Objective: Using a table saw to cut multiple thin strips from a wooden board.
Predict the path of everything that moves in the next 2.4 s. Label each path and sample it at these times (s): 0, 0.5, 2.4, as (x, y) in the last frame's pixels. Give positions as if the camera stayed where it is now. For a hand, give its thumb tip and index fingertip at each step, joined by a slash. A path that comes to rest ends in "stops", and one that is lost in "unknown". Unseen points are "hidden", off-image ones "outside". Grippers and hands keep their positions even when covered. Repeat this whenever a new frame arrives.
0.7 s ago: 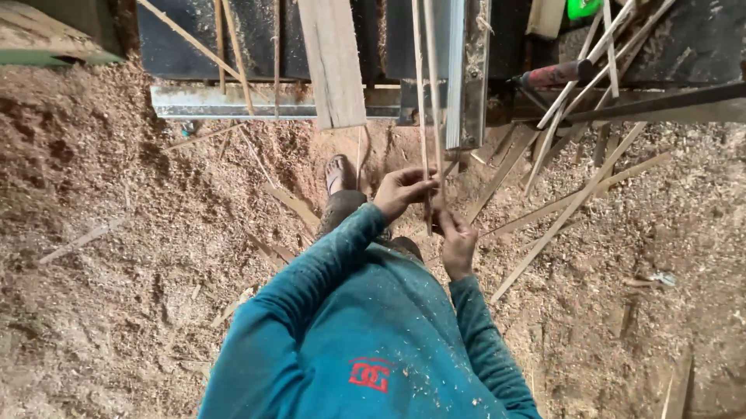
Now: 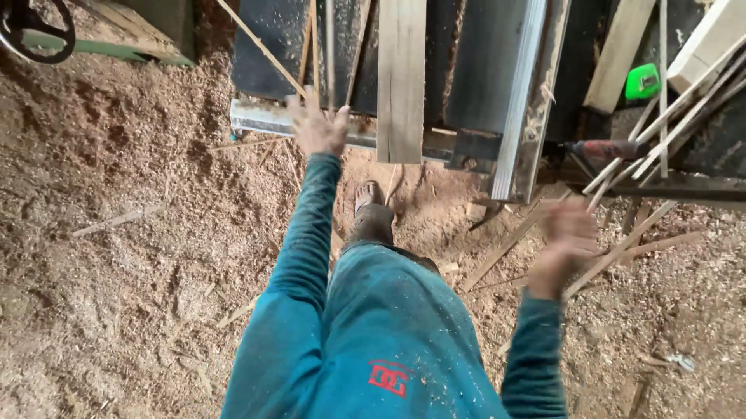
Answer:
wide wooden board: (401, 79) (411, 57) hidden
thin wooden strip: (330, 52) (340, 20) hidden
bunch of thin wooden strips: (308, 49) (346, 9) hidden
left hand: (347, 108)/(308, 86) (330, 103)/(321, 70) (377, 292)/(372, 289)
right hand: (584, 220)/(584, 200) (419, 148)/(427, 147) (598, 238)/(585, 238)

